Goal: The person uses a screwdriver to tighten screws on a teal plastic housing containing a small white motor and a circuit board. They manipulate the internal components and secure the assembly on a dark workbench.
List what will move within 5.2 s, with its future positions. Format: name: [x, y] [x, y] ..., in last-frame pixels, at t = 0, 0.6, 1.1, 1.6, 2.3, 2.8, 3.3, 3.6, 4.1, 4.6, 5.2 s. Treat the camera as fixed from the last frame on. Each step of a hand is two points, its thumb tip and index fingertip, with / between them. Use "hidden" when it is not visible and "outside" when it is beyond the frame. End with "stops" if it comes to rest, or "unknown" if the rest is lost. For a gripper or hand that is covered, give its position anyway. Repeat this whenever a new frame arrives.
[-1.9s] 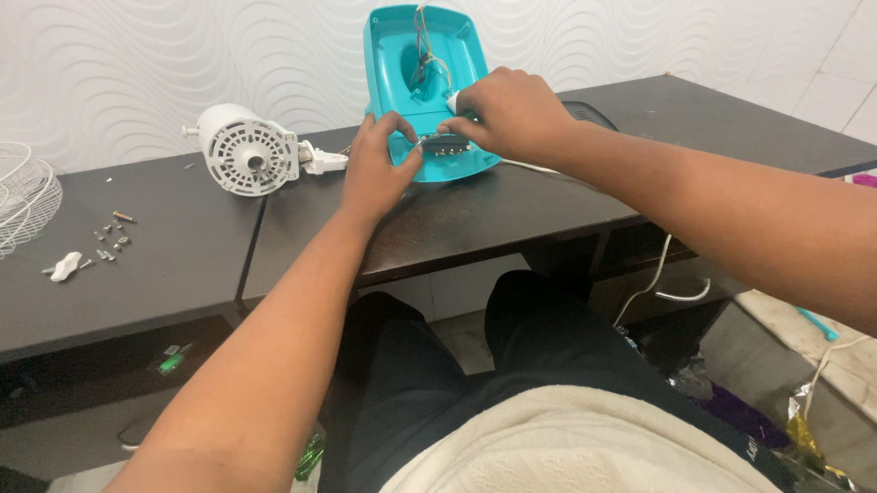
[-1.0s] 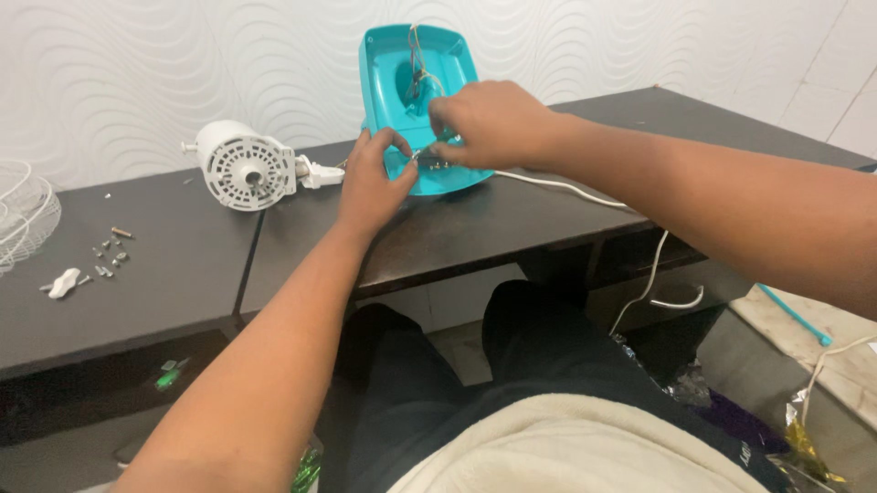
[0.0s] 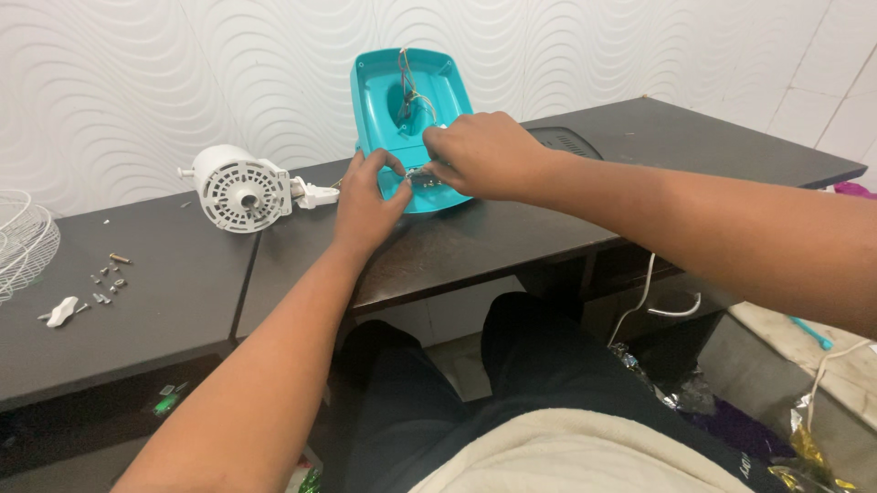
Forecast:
right hand: [430, 175]/[450, 158] [442, 178]/[443, 159] [426, 177]/[446, 166] [423, 179]/[445, 165] [432, 175]/[439, 151] [438, 175]/[436, 145] [427, 164]/[448, 150] [442, 167]/[440, 147] [431, 173]/[453, 155] [426, 169]/[451, 159] [431, 173]/[446, 157]

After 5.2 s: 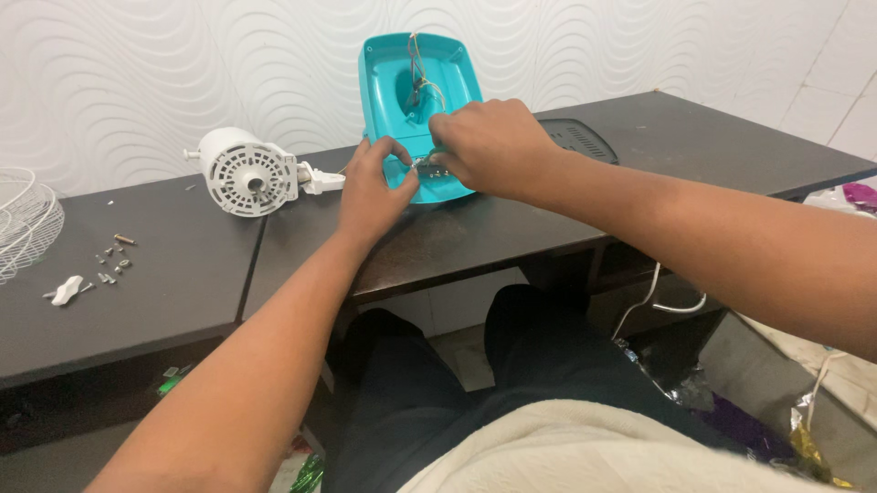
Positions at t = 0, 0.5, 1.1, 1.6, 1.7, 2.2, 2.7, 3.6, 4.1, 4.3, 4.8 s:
right hand: [437, 163]/[453, 147] [451, 161]/[447, 133] [441, 157]/[443, 126] [441, 157]/[472, 153] [440, 155]/[471, 149] [427, 163]/[444, 149] [434, 152]/[449, 138] [434, 149]/[463, 154] [443, 162]/[449, 149] [448, 161]/[446, 152] [440, 166]/[444, 160]

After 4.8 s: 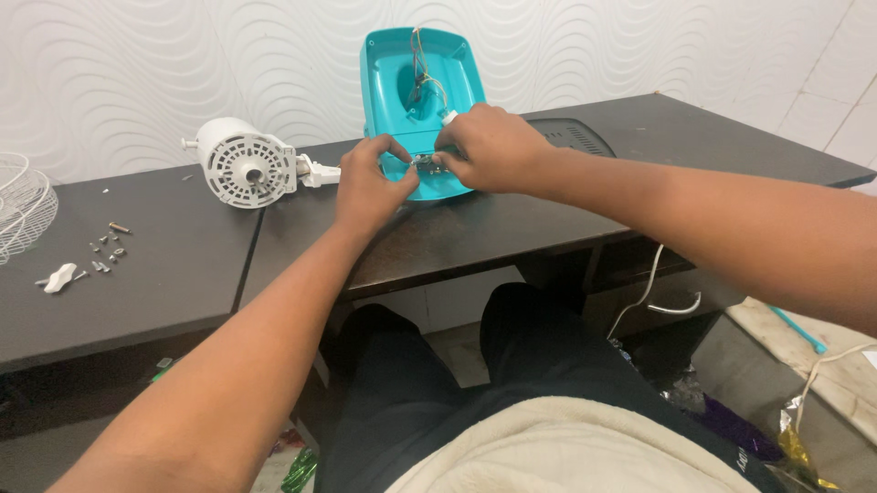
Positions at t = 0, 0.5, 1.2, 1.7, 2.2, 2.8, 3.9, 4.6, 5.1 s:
teal plastic fan base housing: [423, 112] [426, 111] [426, 115] [423, 112] [422, 115] [421, 107] [404, 109] stops
green-handled screwdriver: [436, 155] [441, 159] [442, 159] [433, 155] [441, 158] [523, 115] [482, 135] stops
left hand: [413, 170]/[401, 160] [413, 171]/[401, 163] [413, 173]/[400, 164] [412, 171]/[398, 166] [410, 173]/[398, 168] [411, 151]/[409, 140] [444, 165]/[433, 141] [442, 164]/[434, 137] [453, 167]/[438, 150]
right hand: [442, 163]/[445, 158] [435, 160]/[441, 160] [443, 171]/[446, 159] [433, 165]/[442, 163] [432, 168]/[440, 165] [517, 126]/[524, 127] [473, 144]/[473, 139] [471, 147]/[475, 144] [472, 152]/[478, 150]

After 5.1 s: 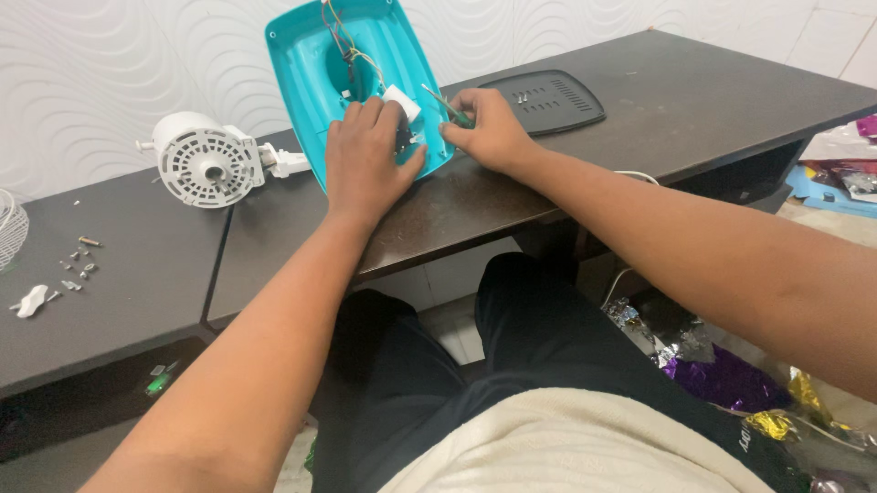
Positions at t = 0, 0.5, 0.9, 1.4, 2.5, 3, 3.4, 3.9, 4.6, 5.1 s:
green-handled screwdriver: [451, 110] [452, 112] [451, 114] [449, 115] [450, 115] [511, 58] [540, 71] [532, 78] [556, 39] [460, 112]
small metal screw: hidden hidden hidden hidden hidden hidden hidden [524, 98] [480, 115] [433, 133]
right hand: [442, 130]/[450, 127] [441, 128]/[449, 127] [441, 131]/[447, 127] [440, 134]/[446, 127] [441, 132]/[444, 126] [503, 69]/[498, 79] [538, 99]/[539, 86] [531, 101]/[531, 95] [526, 64]/[538, 62] [431, 133]/[435, 132]

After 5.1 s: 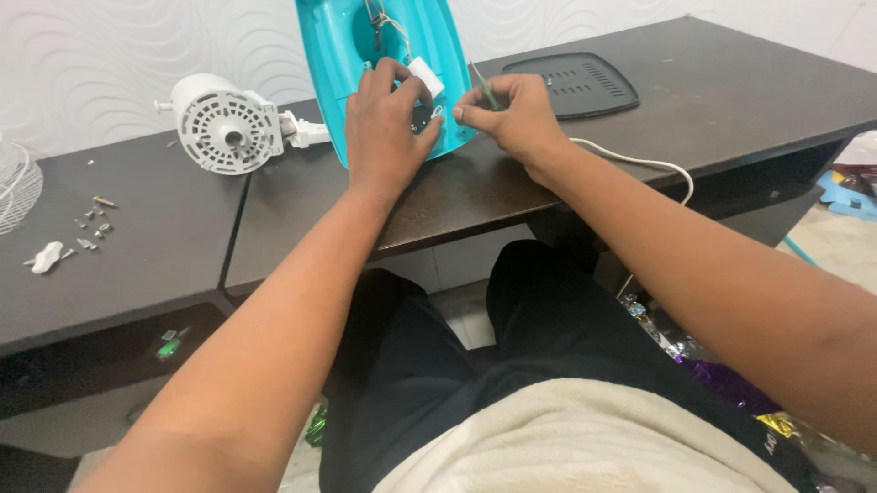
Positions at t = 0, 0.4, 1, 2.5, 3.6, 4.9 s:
teal plastic fan base housing: [385, 64] [384, 60] [377, 62] stops
green-handled screwdriver: [486, 92] [483, 95] [476, 99] [457, 104] [463, 98] [456, 90]
small metal screw: [456, 112] [453, 115] [450, 119] [444, 112] [441, 113] [426, 112]
right hand: [455, 112]/[459, 111] [453, 119]/[453, 112] [453, 126]/[454, 120] [447, 114]/[451, 110] [442, 115]/[446, 113] [434, 115]/[435, 116]

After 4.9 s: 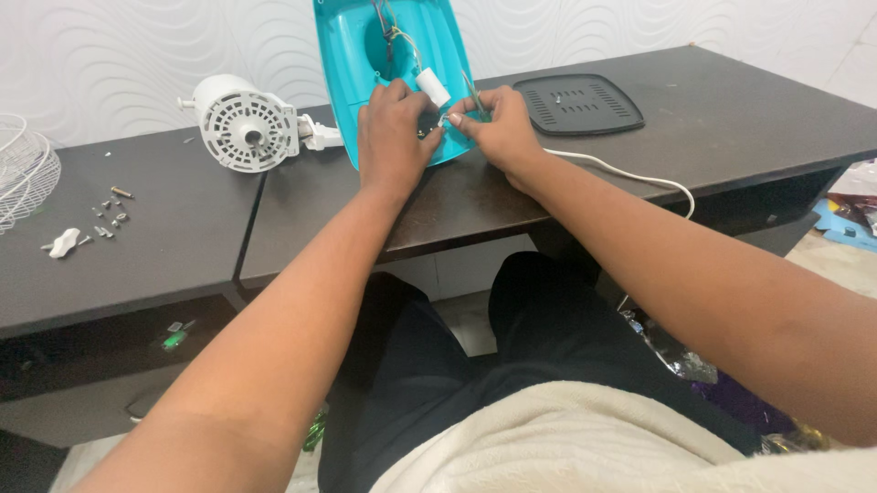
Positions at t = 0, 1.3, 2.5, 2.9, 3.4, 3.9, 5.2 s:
green-handled screwdriver: [476, 97] [473, 95] [466, 96] [469, 83] [484, 119] [501, 126] [481, 135]
right hand: [453, 121]/[453, 122] [449, 118]/[459, 116] [446, 122]/[456, 113] [485, 81]/[480, 73] [480, 117]/[488, 119] [485, 121]/[485, 122] [469, 138]/[469, 129]

